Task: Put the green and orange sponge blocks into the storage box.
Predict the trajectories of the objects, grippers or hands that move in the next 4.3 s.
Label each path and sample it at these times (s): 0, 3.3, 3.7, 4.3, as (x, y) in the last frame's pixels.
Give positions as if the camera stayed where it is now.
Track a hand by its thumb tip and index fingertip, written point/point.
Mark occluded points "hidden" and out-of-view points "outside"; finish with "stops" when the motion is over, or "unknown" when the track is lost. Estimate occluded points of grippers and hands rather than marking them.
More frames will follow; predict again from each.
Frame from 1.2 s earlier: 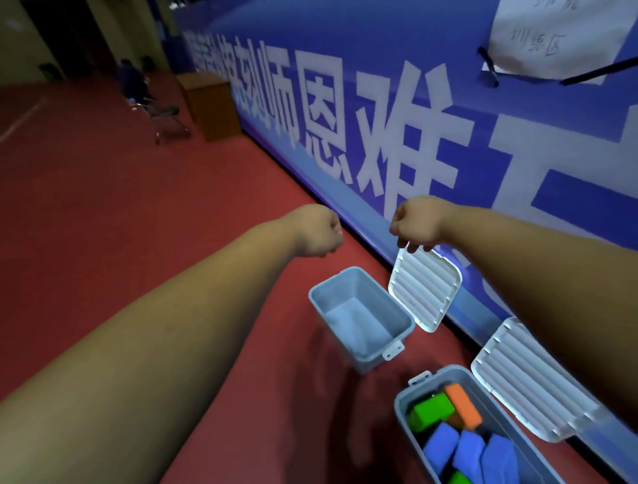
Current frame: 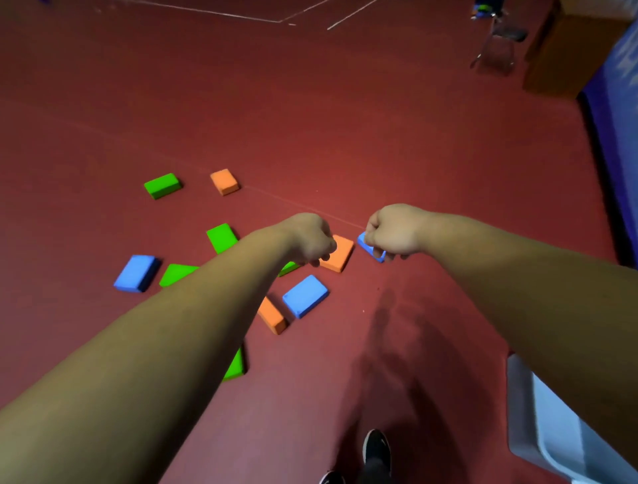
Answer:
green sponge block: (234, 364) (240, 351) (229, 303) (188, 182)
orange sponge block: (271, 314) hidden hidden (224, 172)
left hand: (328, 244)/(327, 255) (238, 328)/(219, 337) (227, 297)/(205, 299) (192, 177)/(158, 173)

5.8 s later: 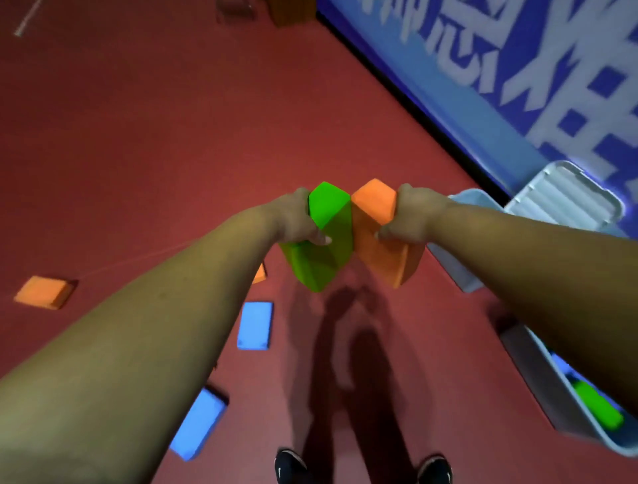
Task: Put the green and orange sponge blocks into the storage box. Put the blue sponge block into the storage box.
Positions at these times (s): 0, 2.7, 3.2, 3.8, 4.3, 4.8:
green sponge block: (322, 237) (629, 325) (599, 361) stops
orange sponge block: (384, 233) hidden outside stops
left hand: (331, 242)/(309, 204) outside (621, 353)/(616, 349) outside outside outside

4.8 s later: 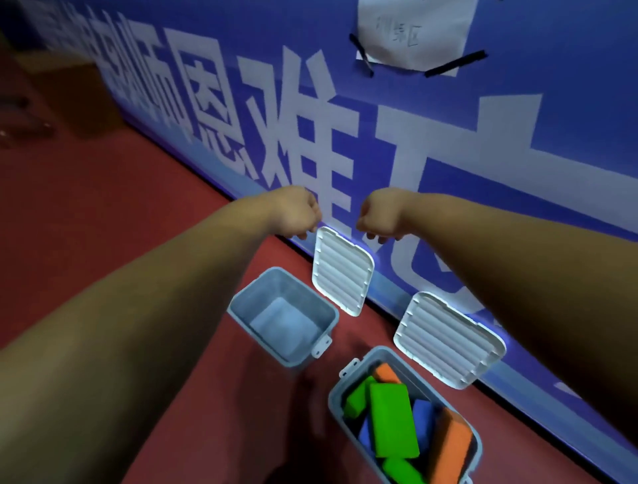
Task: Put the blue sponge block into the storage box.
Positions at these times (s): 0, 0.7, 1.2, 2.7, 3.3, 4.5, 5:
left hand: (310, 222)/(314, 227) outside outside outside outside unknown
right hand: (361, 226)/(370, 239) outside outside outside outside outside outside

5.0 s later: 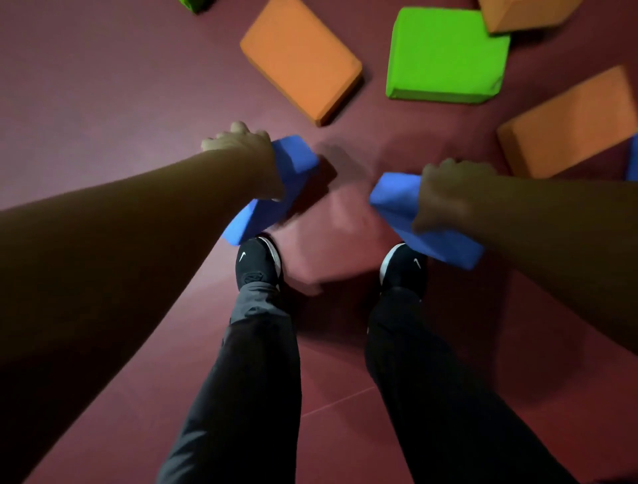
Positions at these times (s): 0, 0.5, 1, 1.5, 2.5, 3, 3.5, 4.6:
blue sponge block: (274, 190) hidden hidden hidden hidden hidden hidden outside
blue sponge block: (424, 220) hidden hidden hidden hidden hidden outside outside

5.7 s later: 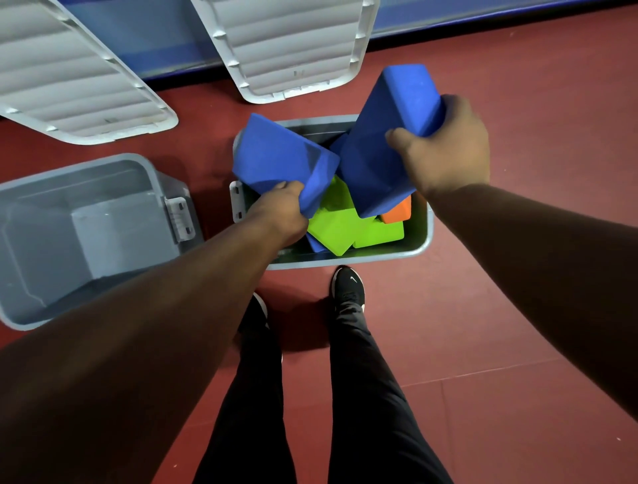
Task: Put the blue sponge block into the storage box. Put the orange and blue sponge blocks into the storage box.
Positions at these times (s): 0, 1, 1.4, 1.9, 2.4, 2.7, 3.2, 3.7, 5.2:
blue sponge block: (284, 163) (283, 165) (284, 167) (287, 183) (287, 183) (287, 183) (287, 183) hidden hidden
blue sponge block: (389, 140) (378, 179) (367, 172) (383, 201) (383, 201) (383, 201) hidden hidden hidden
left hand: (298, 217)/(298, 200) (301, 237)/(297, 220) (305, 233)/(301, 215) (253, 137)/(257, 105) unknown
right hand: (396, 131)/(428, 110) (386, 238)/(367, 208) (390, 219)/(388, 197) (384, 91)/(393, 95) unknown

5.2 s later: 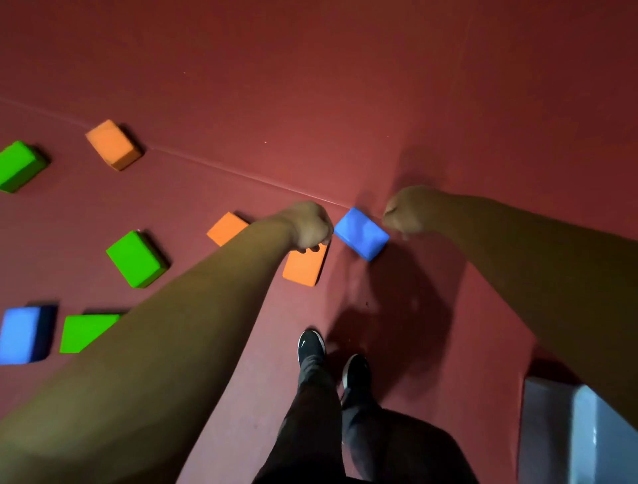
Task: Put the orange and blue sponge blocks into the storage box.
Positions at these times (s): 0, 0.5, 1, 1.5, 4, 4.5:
left hand: (322, 237)/(329, 242) (313, 253)/(318, 261) (325, 245)/(325, 248) (325, 228)/(318, 226) unknown
right hand: (383, 226)/(398, 229) (361, 240)/(364, 244) (360, 241)/(362, 242) (371, 226)/(376, 220) (367, 257)/(372, 253) (355, 256)/(366, 258)

